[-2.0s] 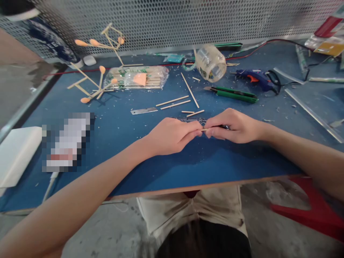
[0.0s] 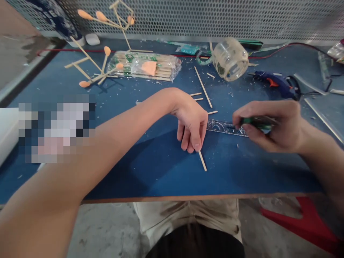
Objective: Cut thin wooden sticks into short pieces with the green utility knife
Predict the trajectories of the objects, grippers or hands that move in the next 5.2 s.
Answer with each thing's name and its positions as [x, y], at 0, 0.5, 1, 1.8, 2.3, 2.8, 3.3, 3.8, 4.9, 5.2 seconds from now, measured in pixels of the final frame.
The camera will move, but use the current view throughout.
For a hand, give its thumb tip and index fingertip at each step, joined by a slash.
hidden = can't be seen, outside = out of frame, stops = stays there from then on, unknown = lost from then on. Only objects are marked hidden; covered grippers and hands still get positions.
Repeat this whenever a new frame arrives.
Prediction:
green utility knife: [258, 123] [232, 148] [234, 144] [233, 145] [233, 147] [237, 143] stops
left hand: [200, 152]/[198, 153] [196, 157]/[196, 151] [203, 158]/[191, 158] [201, 156]/[190, 158] [198, 155]/[193, 157] [200, 156]/[192, 157] [199, 156]/[194, 157] [200, 155]/[192, 157] [201, 155]/[193, 158] [201, 154]/[195, 158]
right hand: [242, 132]/[239, 114] [220, 158]/[214, 156] [210, 158]/[214, 155] [210, 158]/[215, 156] [208, 159]/[216, 158] [211, 158]/[215, 153] [211, 158]/[216, 155] [211, 158]/[221, 157] stops

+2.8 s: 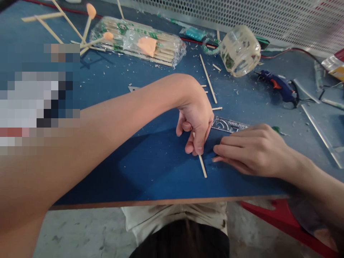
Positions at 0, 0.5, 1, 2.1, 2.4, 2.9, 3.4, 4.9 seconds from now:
green utility knife: [247, 145] [246, 145] [250, 148] [247, 147] [247, 147] [245, 152] [245, 147] [243, 147]
right hand: [214, 159]/[217, 153] [214, 158]/[217, 154] [214, 159]/[223, 157] [213, 158]/[221, 157] [213, 159]/[221, 157] [211, 158]/[217, 158] [211, 158]/[219, 156] [215, 158]/[210, 157]

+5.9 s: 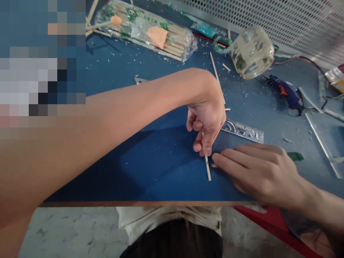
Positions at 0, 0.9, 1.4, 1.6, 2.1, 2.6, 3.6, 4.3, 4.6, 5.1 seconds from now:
left hand: [207, 155]/[200, 155] [209, 157]/[199, 158] [212, 158]/[198, 157] [209, 157]/[199, 157] [215, 160]/[197, 158] [214, 161]/[198, 159] [217, 149]/[211, 143] [210, 160]/[199, 156] [208, 160]/[200, 155] [206, 159]/[201, 155]
right hand: [228, 165]/[218, 165] [223, 160]/[220, 162] [220, 162]/[219, 162] [224, 161]/[219, 162] [221, 160]/[217, 161] [222, 160]/[219, 162] [218, 162]/[218, 161] [219, 162]/[220, 161] [219, 162]/[220, 160] [223, 164]/[219, 164]

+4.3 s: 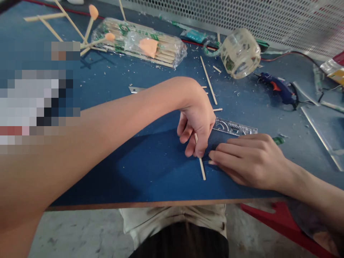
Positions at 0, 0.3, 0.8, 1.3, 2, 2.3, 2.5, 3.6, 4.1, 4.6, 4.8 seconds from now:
thin wooden stick: [200, 159] [201, 159] [201, 160] [203, 160] [202, 160] [203, 160] [202, 160] [203, 164] [158, 210] [161, 253] [210, 143]
green utility knife: [246, 152] [246, 152] [244, 158] [251, 155] [246, 155] [250, 154] [250, 154] [290, 120] [340, 165] outside outside
left hand: [202, 159]/[194, 156] [200, 160]/[194, 155] [200, 159]/[195, 155] [200, 158]/[198, 155] [201, 159]/[195, 156] [203, 160]/[195, 156] [202, 160]/[195, 156] [205, 161]/[194, 162] [149, 221]/[153, 222] [148, 257]/outside [207, 144]/[198, 140]
right hand: [213, 162]/[214, 160] [212, 161]/[214, 159] [217, 163]/[213, 163] [222, 160]/[218, 162] [216, 161]/[214, 163] [219, 161]/[218, 164] [220, 160]/[219, 163] [238, 109]/[241, 100] [275, 131]/[268, 125] [295, 197]/[300, 209] [303, 152]/[290, 147]

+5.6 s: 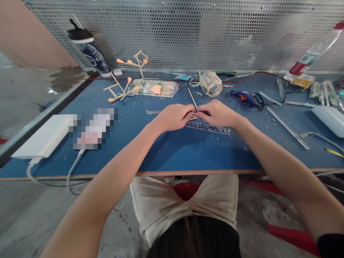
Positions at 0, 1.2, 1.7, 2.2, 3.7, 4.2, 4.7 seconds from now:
thin wooden stick: [195, 111] [191, 113] [192, 114] [193, 112] [184, 128] stops
left hand: [192, 113]/[192, 117] [193, 115]/[189, 122] [194, 116]/[192, 125] [192, 114]/[191, 121] [114, 125]/[99, 110] unknown
right hand: [195, 114]/[201, 120] [197, 114]/[198, 120] [198, 113]/[202, 121] [198, 112]/[203, 118] [207, 118]/[214, 115] stops

